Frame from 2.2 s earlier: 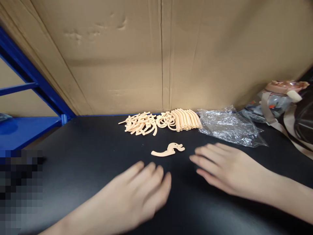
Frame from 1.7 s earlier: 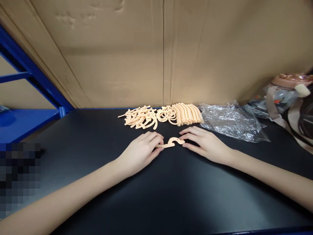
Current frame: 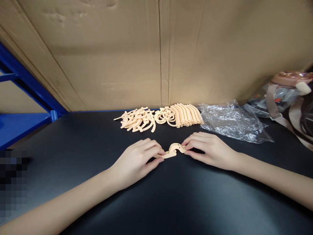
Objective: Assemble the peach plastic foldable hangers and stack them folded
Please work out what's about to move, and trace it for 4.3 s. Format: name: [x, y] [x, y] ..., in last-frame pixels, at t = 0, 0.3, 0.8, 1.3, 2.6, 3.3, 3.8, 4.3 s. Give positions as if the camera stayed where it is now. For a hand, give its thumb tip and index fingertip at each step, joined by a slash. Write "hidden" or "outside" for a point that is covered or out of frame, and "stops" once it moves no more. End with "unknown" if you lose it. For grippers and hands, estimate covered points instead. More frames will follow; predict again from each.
peach duck-shaped hanger end piece: [172, 153] [172, 155] [172, 156] [172, 158] [171, 162] stops
peach duck-shaped hanger end piece: [171, 149] [171, 150] [170, 152] [171, 154] [170, 158] stops
clear plastic bag: [235, 122] [235, 122] [235, 122] [235, 122] [235, 122] [235, 122] [235, 115] [229, 111]
left hand: [162, 158]/[165, 157] [163, 161]/[169, 157] [163, 159]/[168, 158] [163, 164]/[170, 163] [161, 152]/[163, 153] [164, 120]/[164, 120] [165, 117]/[166, 119] [165, 116]/[165, 119]
right hand: [186, 153]/[186, 153] [186, 153]/[183, 151] [187, 156]/[184, 154] [188, 158]/[185, 158] [188, 152]/[186, 152] [193, 138]/[192, 138] [230, 127]/[217, 125] [244, 119]/[223, 121]

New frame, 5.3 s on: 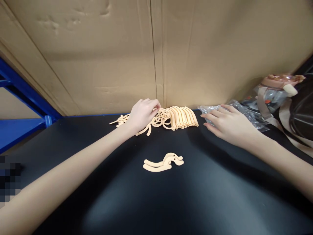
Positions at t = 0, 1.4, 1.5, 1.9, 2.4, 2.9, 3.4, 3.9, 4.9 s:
peach hanger hook: hidden [157, 104] [157, 105] [156, 143] stops
left hand: [158, 108]/[158, 110] [155, 106]/[157, 107] [156, 108]/[157, 108] [151, 146]/[157, 145] [152, 146]/[152, 147] [156, 139]/[154, 143] [156, 139]/[155, 143] [157, 140]/[155, 142] [163, 152]/[167, 142]
right hand: [207, 122]/[203, 117] [200, 129]/[198, 125] [200, 129]/[198, 126] [199, 129]/[198, 127] [200, 126]/[198, 122] [196, 129]/[193, 121] [196, 128]/[196, 122] [198, 126]/[202, 123] [199, 126]/[201, 123]

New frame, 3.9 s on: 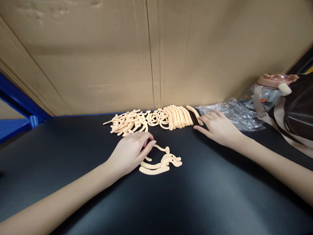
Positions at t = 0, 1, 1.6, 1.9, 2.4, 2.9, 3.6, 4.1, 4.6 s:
peach duck-shaped hanger end piece: [163, 168] [163, 168] [165, 185] [165, 186] stops
peach duck-shaped hanger end piece: [162, 163] [162, 163] [164, 178] [164, 176] [161, 181] stops
peach hanger hook: [154, 146] [154, 146] [156, 156] [158, 164] [154, 161] stops
long curved peach hanger arm: [195, 113] [195, 116] [204, 125] [209, 150] [165, 153] [163, 146] stops
long curved peach hanger arm: [197, 112] [197, 115] [205, 123] [210, 146] [166, 146] [163, 142] [164, 141] stops
clear plastic bag: [232, 115] [232, 115] [228, 113] [224, 122] stops
left hand: [154, 141]/[152, 143] [161, 154]/[165, 143] [168, 189]/[176, 173] [168, 183]/[172, 163] [154, 166]/[162, 156] [152, 160]/[158, 148] [155, 165]/[160, 146] [155, 166]/[159, 146] [149, 162]/[159, 151]
right hand: [196, 126]/[200, 122] [197, 126]/[199, 122] [207, 126]/[212, 127] [213, 149]/[219, 149] [185, 161]/[188, 150] [182, 151]/[179, 144] [182, 147]/[180, 143] [183, 147]/[179, 143] [182, 147]/[179, 140]

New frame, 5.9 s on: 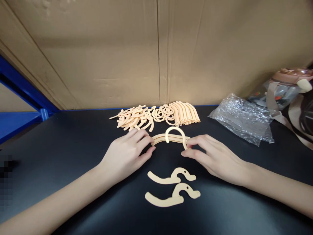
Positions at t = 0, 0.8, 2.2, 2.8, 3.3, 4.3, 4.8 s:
peach hanger hook: [177, 129] [182, 118] [181, 124] [179, 128] [179, 128] [169, 130] [165, 133]
long curved peach hanger arm: [168, 140] [170, 142] [144, 153] [138, 156] [146, 153] [148, 150] [152, 150]
left hand: [153, 146]/[152, 144] [154, 147]/[147, 147] [144, 127]/[146, 129] [143, 130]/[147, 131] [152, 139]/[156, 141] [162, 156]/[163, 154] [163, 159]/[166, 158]
right hand: [193, 153]/[185, 154] [197, 142]/[189, 141] [192, 143]/[186, 143] [192, 146]/[184, 144] [192, 148]/[183, 146] [179, 155]/[172, 153] [174, 158]/[170, 153]

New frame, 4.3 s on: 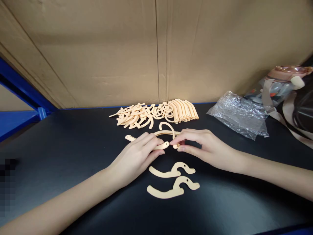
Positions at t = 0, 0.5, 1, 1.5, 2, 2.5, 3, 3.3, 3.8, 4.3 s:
peach hanger hook: [169, 125] [166, 128] [171, 128] [174, 127] [177, 124] [147, 115] [148, 117] [155, 123] [159, 128] [161, 125]
long curved peach hanger arm: [148, 145] [152, 145] [150, 146] [149, 146] [146, 147] [128, 160] [127, 159] [129, 167] [129, 170] [133, 167]
long curved peach hanger arm: [168, 133] [168, 133] [168, 133] [168, 133] [168, 133] [171, 135] [176, 144] [176, 148] [176, 147] [178, 149]
left hand: [162, 151]/[163, 149] [163, 153]/[166, 152] [164, 156]/[168, 153] [165, 154]/[168, 151] [162, 151]/[165, 147] [156, 139]/[150, 133] [151, 128]/[158, 131] [157, 141]/[165, 141] [160, 145]/[169, 148] [162, 148]/[168, 150]
right hand: [179, 149]/[172, 148] [174, 152]/[170, 147] [175, 154]/[171, 153] [175, 152]/[172, 154] [176, 149]/[170, 136] [180, 134]/[178, 133] [175, 146]/[191, 146] [174, 152]/[193, 148] [175, 152]/[191, 147] [175, 154]/[191, 150]

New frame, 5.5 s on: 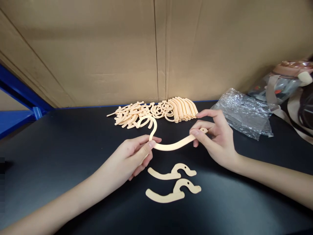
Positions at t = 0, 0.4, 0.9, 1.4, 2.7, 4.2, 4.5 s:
peach duck-shaped hanger end piece: [174, 174] [174, 174] [174, 174] [174, 174] [174, 174] [183, 163] [183, 164]
peach hanger hook: [154, 121] [165, 130] [163, 133] [173, 129] [175, 141] stops
long curved peach hanger arm: [132, 164] [119, 167] [117, 164] [159, 161] [173, 152] [172, 147] [172, 146]
long curved peach hanger arm: [180, 144] [179, 146] [170, 136] [179, 127] [174, 134] stops
left hand: [156, 141]/[159, 143] [163, 161]/[144, 167] [159, 159]/[146, 168] [160, 159]/[147, 162] [163, 165]/[168, 156] [168, 181]/[167, 164] [168, 173]/[179, 160]
right hand: [191, 132]/[198, 119] [183, 132]/[186, 123] [178, 157]/[179, 118] [176, 142]/[182, 141] [184, 134]/[174, 131] [179, 142]/[175, 143] [180, 143]/[176, 143]

